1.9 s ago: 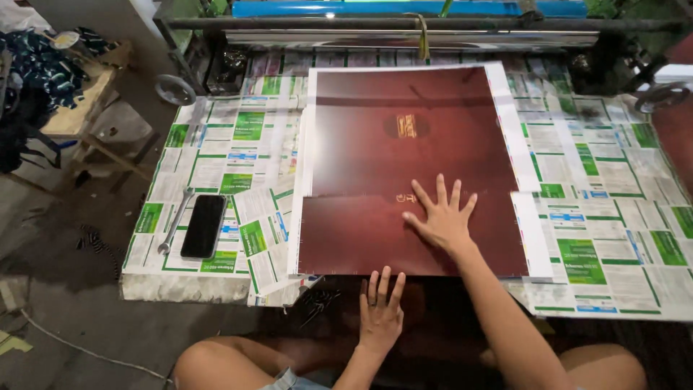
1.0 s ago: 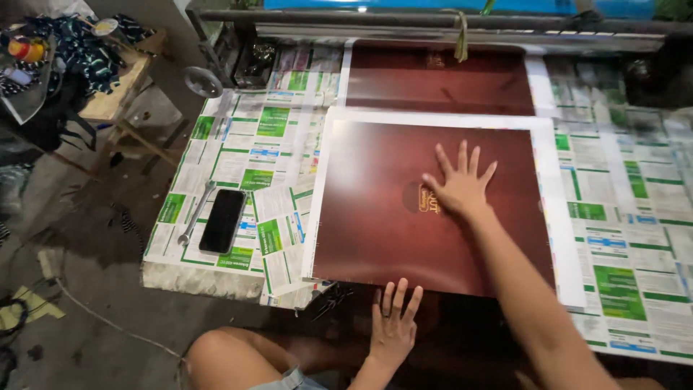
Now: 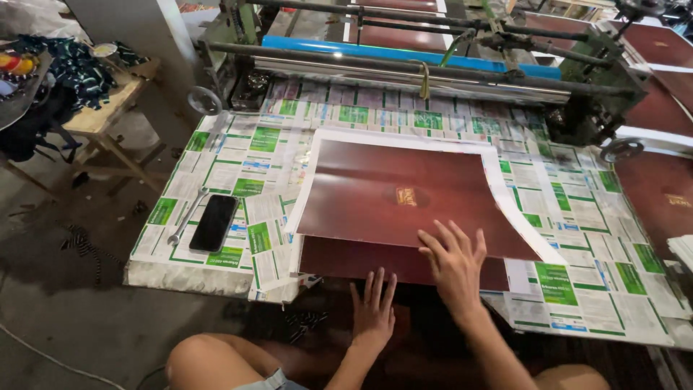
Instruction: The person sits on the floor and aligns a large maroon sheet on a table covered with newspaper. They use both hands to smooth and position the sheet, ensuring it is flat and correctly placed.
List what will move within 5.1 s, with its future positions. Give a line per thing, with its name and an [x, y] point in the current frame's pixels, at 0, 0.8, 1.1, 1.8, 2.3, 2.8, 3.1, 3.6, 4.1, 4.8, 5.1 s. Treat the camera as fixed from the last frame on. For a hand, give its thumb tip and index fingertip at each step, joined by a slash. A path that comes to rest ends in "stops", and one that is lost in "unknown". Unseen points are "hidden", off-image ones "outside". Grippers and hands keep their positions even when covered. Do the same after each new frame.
maroon printed sheet: [407, 196] [406, 144] [409, 119] [434, 24] stops
maroon printed sheet: [395, 263] [395, 263] [395, 263] [395, 263] [395, 263] [434, 213] [452, 207] [443, 184] [433, 133] [449, 7] [449, 7]
right hand: [418, 254]/[416, 234] [403, 224]/[415, 194] [396, 194]/[410, 169] [400, 220]/[414, 190] [420, 283]/[416, 248] [426, 282]/[413, 249] [448, 255]/[425, 236] [409, 284]/[417, 252] [407, 225]/[419, 196] [404, 183]/[419, 159] [403, 262]/[416, 231]

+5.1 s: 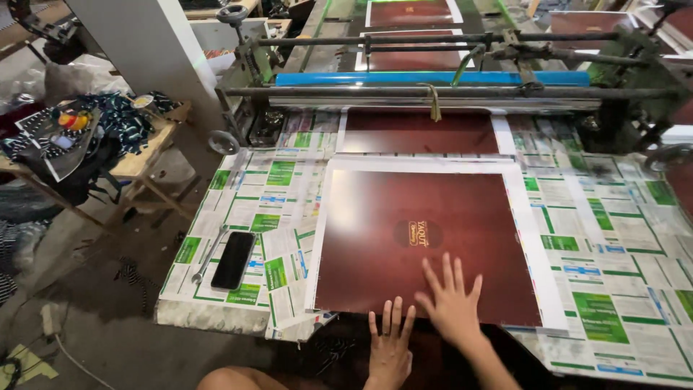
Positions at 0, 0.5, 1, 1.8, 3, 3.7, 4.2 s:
maroon printed sheet: [418, 234] [417, 231] [418, 235] [417, 237] [420, 216] [416, 152] [408, 141]
left hand: [404, 350]/[410, 306] [420, 342]/[422, 316] [420, 349]/[425, 325] [415, 344]/[422, 320] [412, 351]/[417, 312] [415, 349]/[421, 314] [414, 345]/[421, 313]
right hand: [418, 295]/[429, 261] [439, 315]/[424, 269] [436, 312]/[426, 286] [448, 295]/[437, 281] [433, 303]/[444, 271] [432, 223]/[445, 194] [428, 209]/[443, 179]

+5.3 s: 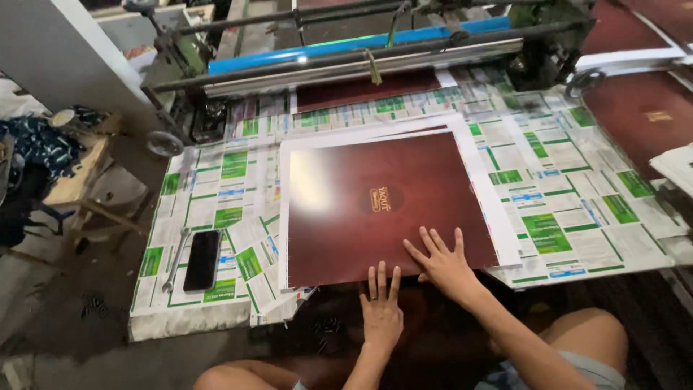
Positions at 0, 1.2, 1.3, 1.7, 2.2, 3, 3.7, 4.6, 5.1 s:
maroon printed sheet: [380, 199] [374, 140] [373, 133] [370, 112] [341, 32] stops
maroon printed sheet: hidden [378, 215] [378, 215] [378, 215] [378, 215] [375, 196] [368, 184] [362, 177] [368, 165]
left hand: [394, 309]/[394, 268] [389, 308]/[389, 271] [389, 308]/[390, 273] [392, 309]/[392, 275] [388, 305]/[391, 272] [394, 303]/[389, 274] [387, 301]/[382, 266] [394, 282]/[377, 251] [380, 283]/[379, 254]
right hand: [422, 278]/[406, 240] [389, 221]/[397, 188] [387, 211]/[396, 179] [383, 188]/[392, 157] [376, 177]/[388, 145] [415, 260]/[398, 238] [396, 267]/[398, 232] [395, 257]/[399, 222] [394, 246]/[399, 210]

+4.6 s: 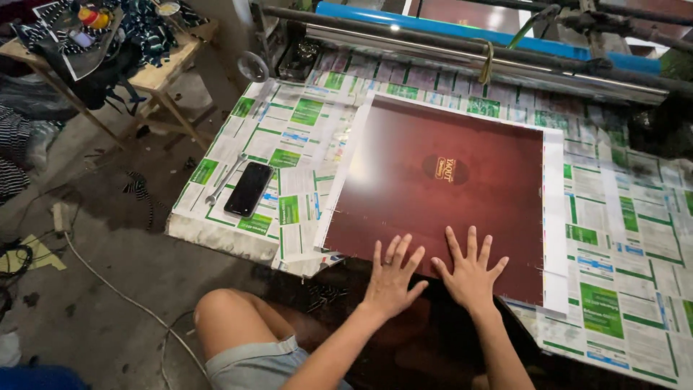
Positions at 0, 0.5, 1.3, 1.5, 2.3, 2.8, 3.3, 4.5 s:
maroon printed sheet: [445, 170] [451, 160] [459, 96] [477, 9] stops
maroon printed sheet: hidden [438, 202] [438, 202] [438, 202] [437, 201] [442, 191] [454, 158] [476, 11]
left hand: [426, 284]/[421, 248] [410, 280]/[421, 252] [408, 280]/[422, 256] [404, 283]/[421, 256] [410, 261]/[431, 240] [415, 302]/[433, 273] [411, 299]/[431, 271] [409, 301]/[429, 275]
right hand: [433, 261]/[450, 229] [436, 249]/[455, 217] [444, 169]/[464, 142] [434, 207]/[455, 178] [467, 271]/[451, 249] [444, 278]/[451, 249] [435, 250]/[450, 219] [438, 183]/[458, 158]

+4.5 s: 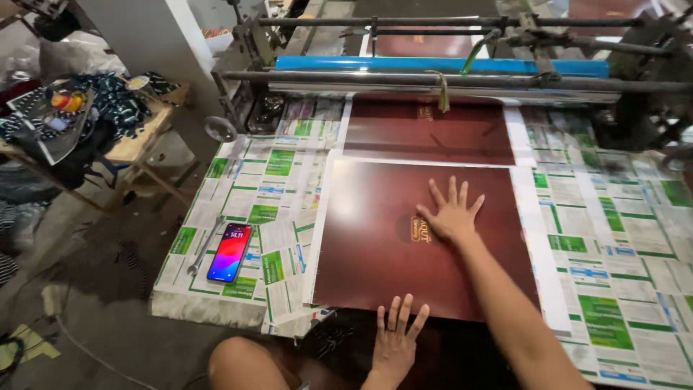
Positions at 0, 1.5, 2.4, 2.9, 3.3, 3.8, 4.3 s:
maroon printed sheet: [420, 229] [415, 216] [418, 142] [420, 121] [420, 121] hidden hidden
right hand: [418, 208]/[433, 181] [422, 311]/[434, 274] [416, 217]/[432, 187] [416, 210]/[433, 180] [431, 318]/[431, 282] [450, 294]/[434, 271] [454, 296]/[439, 277]

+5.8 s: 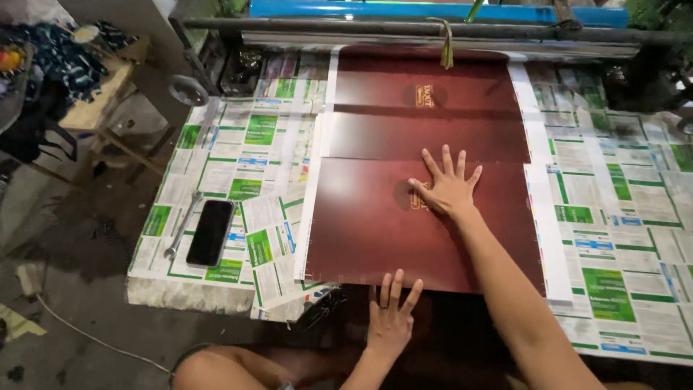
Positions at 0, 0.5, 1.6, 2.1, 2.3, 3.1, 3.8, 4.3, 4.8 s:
maroon printed sheet: [426, 97] outside outside outside outside outside hidden hidden hidden
maroon printed sheet: [420, 211] [420, 211] [430, 198] [439, 151] [435, 122] outside stops
maroon printed sheet: hidden hidden [419, 267] [419, 267] [419, 267] [419, 267] [428, 198] [421, 187] [426, 124]
left hand: [405, 313]/[418, 282] [402, 316]/[417, 280] [412, 312]/[420, 278] [407, 314]/[417, 278] [410, 316]/[417, 278] [405, 318]/[411, 277] [420, 317]/[422, 289] [408, 308]/[419, 276] [404, 300]/[421, 276]
right hand: [410, 183]/[425, 150] [410, 213]/[425, 178] [433, 277]/[439, 241] [415, 241]/[431, 200] [418, 212]/[432, 173] [411, 209]/[430, 173] [441, 273]/[428, 242] [423, 278]/[431, 244] [418, 211]/[433, 176]

